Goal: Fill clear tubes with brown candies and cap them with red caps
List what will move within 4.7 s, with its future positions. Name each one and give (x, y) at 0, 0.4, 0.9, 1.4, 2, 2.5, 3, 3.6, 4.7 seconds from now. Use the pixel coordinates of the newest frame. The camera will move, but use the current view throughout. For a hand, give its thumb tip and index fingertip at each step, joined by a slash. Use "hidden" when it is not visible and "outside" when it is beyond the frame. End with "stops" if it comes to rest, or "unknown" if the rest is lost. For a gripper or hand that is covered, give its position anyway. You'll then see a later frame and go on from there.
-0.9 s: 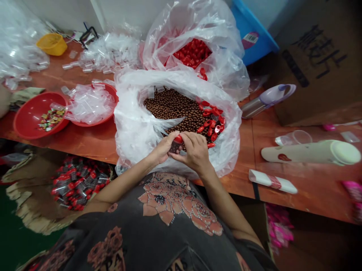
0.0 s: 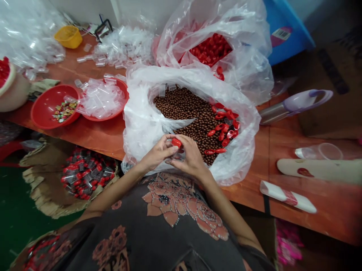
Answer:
red cap: (176, 142) (170, 148) hidden hidden hidden hidden hidden hidden hidden
clear plastic tube: hidden hidden hidden hidden hidden (184, 113) (197, 113) (201, 111) (193, 133)
left hand: (179, 147)/(177, 139) (175, 155)/(172, 140) unknown
right hand: (168, 160)/(175, 136) (165, 163)/(167, 143) (182, 148)/(179, 142) (199, 147)/(195, 143) (209, 151)/(204, 147) (213, 147)/(209, 142) (216, 137)/(214, 130) (207, 134)/(209, 131) (216, 134)/(219, 132)

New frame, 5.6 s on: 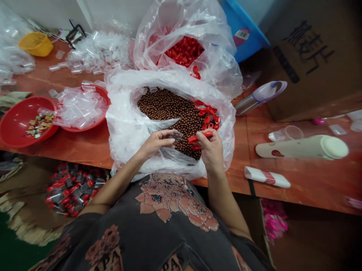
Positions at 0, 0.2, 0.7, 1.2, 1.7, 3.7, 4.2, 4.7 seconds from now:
clear plastic tube: (176, 136) (177, 138) (179, 141) (178, 141) (175, 145) hidden hidden hidden
red cap: (193, 139) (193, 136) (186, 135) (180, 135) (177, 136) hidden hidden hidden
left hand: (176, 142)/(180, 132) (176, 144)/(180, 134) (177, 145)/(181, 137) (177, 146)/(181, 137) (171, 131)/(182, 136) (128, 111)/(140, 112) unknown
right hand: (198, 133)/(202, 134) (199, 131)/(203, 133) (189, 135)/(187, 130) (185, 139)/(180, 131) (171, 149)/(176, 132) (187, 147)/(186, 140) (194, 145)/(191, 139) (191, 144)/(186, 138)

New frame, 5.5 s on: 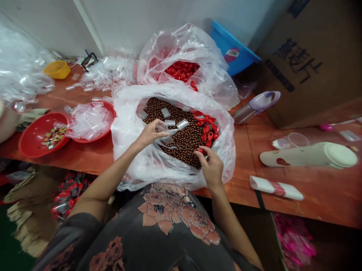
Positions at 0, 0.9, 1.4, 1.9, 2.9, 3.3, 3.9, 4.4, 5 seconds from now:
clear plastic tube: (171, 132) (189, 137) (197, 136) (188, 140) (193, 138) (187, 143) (185, 149) (180, 154) (168, 147)
red cap: (201, 151) (199, 151) (218, 153) (204, 142) (210, 143) (206, 139) (189, 143) (182, 146) (172, 138)
left hand: (169, 133)/(165, 127) (191, 140)/(189, 139) (200, 139)/(198, 136) (188, 144)/(190, 139) (192, 141)/(193, 136) (187, 146)/(189, 139) (184, 152)/(188, 144) (178, 135)/(190, 142) (162, 128)/(180, 136)
right hand: (196, 152)/(198, 147) (200, 157)/(200, 149) (211, 151)/(216, 150) (207, 144)/(209, 139) (211, 143)/(210, 140) (205, 142)/(202, 138) (188, 147)/(186, 140) (174, 159)/(179, 142) (189, 143)/(186, 143)

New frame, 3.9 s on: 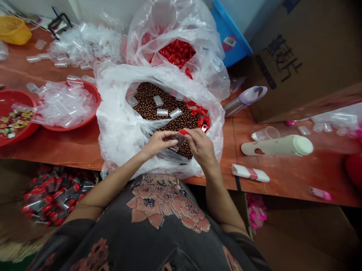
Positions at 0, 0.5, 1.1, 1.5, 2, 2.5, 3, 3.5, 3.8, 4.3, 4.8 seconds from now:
clear plastic tube: (179, 139) (174, 145) (162, 137) (166, 142) (170, 147) (171, 148) (169, 143) (171, 146) (169, 148) (99, 141) hidden
red cap: (183, 132) (176, 136) (165, 128) (171, 133) (174, 141) (176, 140) (173, 134) (174, 136) (171, 139) (101, 134) hidden
left hand: (179, 142)/(182, 134) (173, 125)/(183, 132) (156, 117)/(174, 125) (167, 124)/(176, 132) (175, 131)/(178, 140) (176, 130)/(181, 138) (169, 125)/(178, 131) (171, 124)/(182, 136) (171, 132)/(175, 134) (98, 135)/(102, 132) (100, 132)/(99, 126)
right hand: (183, 137)/(181, 130) (168, 149)/(173, 132) (181, 134)/(178, 133) (190, 123)/(185, 123) (175, 140)/(169, 140) (176, 133)/(178, 134) (185, 137)/(184, 135) (166, 151)/(175, 129) (165, 153)/(172, 133) (177, 143)/(178, 131) (197, 123)/(202, 120)

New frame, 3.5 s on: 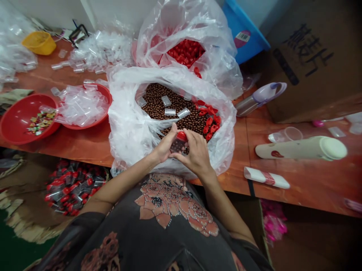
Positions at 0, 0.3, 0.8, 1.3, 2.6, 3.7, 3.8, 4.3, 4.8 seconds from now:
clear plastic tube: (178, 145) (176, 147) (110, 138) hidden (103, 143) stops
red cap: (182, 135) (178, 138) (112, 132) hidden hidden (108, 138) stops
clear plastic tube: (181, 146) (181, 146) (181, 146) (181, 146) (195, 127) (194, 127) (192, 129) (189, 133) (186, 135)
red cap: hidden hidden hidden (211, 120) (218, 137) (209, 122) (203, 121) (201, 123) (198, 128)
left hand: (178, 123)/(189, 136) (178, 132)/(183, 134) (109, 133)/(113, 130) (111, 130)/(111, 124) (198, 130)/(194, 124) (193, 132)/(192, 122) (191, 134)/(191, 124) (188, 137)/(190, 128) (185, 139)/(188, 130)
right hand: (173, 150)/(182, 128) (172, 152)/(179, 132) (184, 142)/(185, 130) (205, 123)/(211, 119) (217, 139)/(218, 134) (209, 127)/(210, 118) (204, 125)/(204, 116) (202, 127)/(202, 116) (199, 132)/(200, 120)

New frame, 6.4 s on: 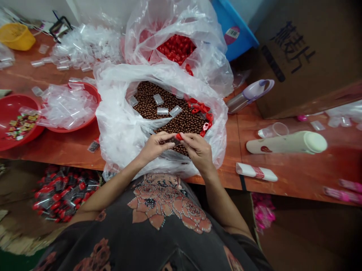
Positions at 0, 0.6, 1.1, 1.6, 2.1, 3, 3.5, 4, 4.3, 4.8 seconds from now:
clear plastic tube: (173, 141) (173, 147) (171, 149) (173, 151) (120, 141) (94, 144) stops
red cap: (179, 137) (175, 139) (175, 142) (175, 141) (123, 134) (97, 138) (97, 138) (97, 138) hidden hidden
clear plastic tube: (163, 111) (163, 111) (163, 111) (163, 111) (163, 111) (163, 111) (167, 110) (176, 134) (182, 131) (188, 121)
red cap: hidden hidden hidden hidden hidden (194, 126) (200, 132) (199, 134) (201, 135) (206, 133)
left hand: (176, 144)/(179, 135) (172, 129)/(179, 130) (171, 132)/(181, 132) (172, 130)/(181, 140) (113, 132)/(123, 130) (132, 119)/(134, 117) (167, 106)/(164, 108) (181, 132)/(182, 131) (185, 131)/(181, 125) (191, 121)/(184, 113)
right hand: (183, 142)/(178, 133) (167, 152)/(170, 134) (186, 142)/(187, 133) (167, 155)/(174, 134) (165, 152)/(169, 132) (196, 129)/(196, 123) (198, 135)/(198, 126) (202, 137)/(197, 131) (204, 138)/(200, 133) (210, 138)/(210, 129)

